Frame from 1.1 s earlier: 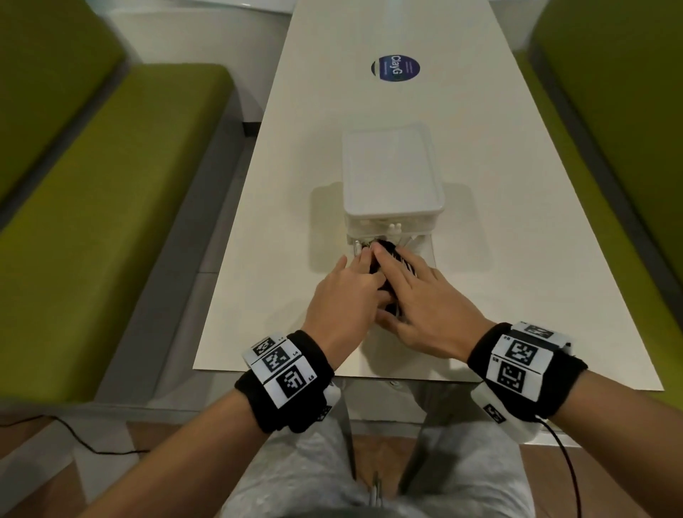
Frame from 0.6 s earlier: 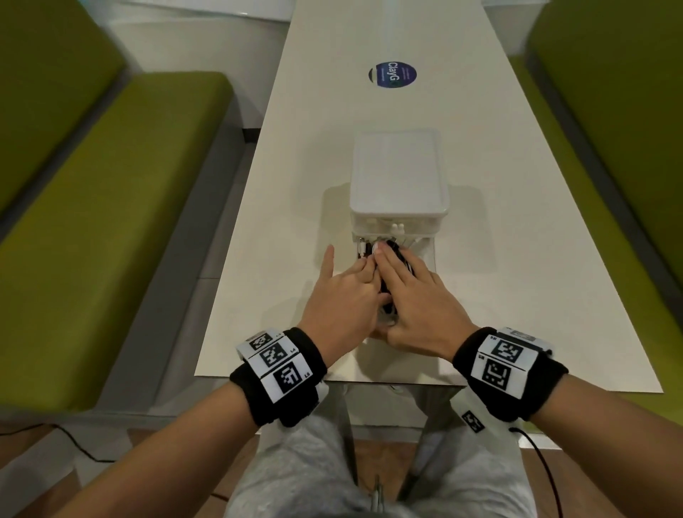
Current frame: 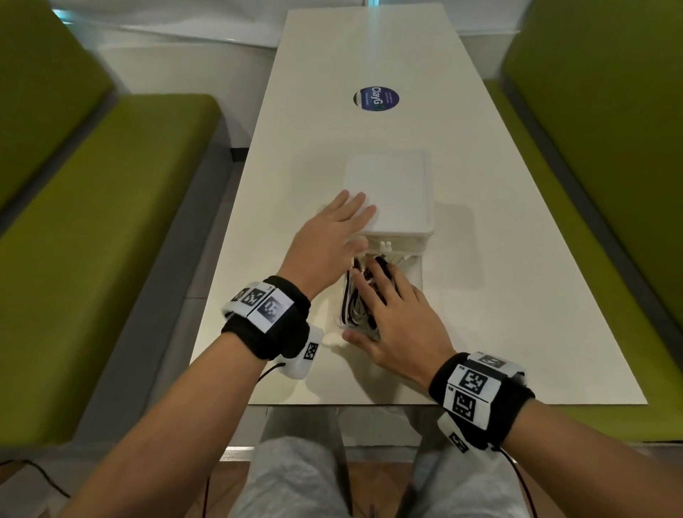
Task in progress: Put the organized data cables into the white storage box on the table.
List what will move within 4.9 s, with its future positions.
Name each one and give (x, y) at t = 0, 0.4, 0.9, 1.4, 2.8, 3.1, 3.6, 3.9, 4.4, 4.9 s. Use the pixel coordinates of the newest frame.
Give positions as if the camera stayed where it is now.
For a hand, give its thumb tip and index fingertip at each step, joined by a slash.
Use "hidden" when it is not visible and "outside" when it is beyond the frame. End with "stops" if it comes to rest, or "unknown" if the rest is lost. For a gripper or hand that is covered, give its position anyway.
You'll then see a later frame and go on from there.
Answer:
white storage box: (390, 199) (385, 199) (375, 204) (374, 205) (373, 211) (373, 208) (374, 211) (374, 214) (370, 212) (368, 216)
clear plastic drawer: (380, 293) (382, 296) (382, 298) (377, 287) (377, 287) (375, 281) (379, 283) (378, 287) (372, 277) (371, 280)
bundle of black and white data cables: (366, 289) (368, 291) (369, 292) (363, 285) (375, 273) (375, 273) (378, 274) (376, 278) hidden hidden
left hand: (365, 240)/(374, 208) (357, 236)/(369, 222) (353, 243)/(363, 231) (354, 243)/(358, 234) (369, 300)/(339, 227) (365, 284)/(338, 236) (364, 272)/(334, 244) (371, 294)/(336, 251) (365, 277)/(328, 247) (344, 262)/(330, 256)
right hand: (342, 329)/(359, 265) (357, 337)/(361, 270) (362, 338)/(367, 280) (351, 319)/(369, 270) (398, 291)/(427, 242) (397, 279)/(418, 247) (393, 269)/(417, 242) (388, 297)/(415, 252) (382, 274)/(411, 253) (397, 275)/(399, 262)

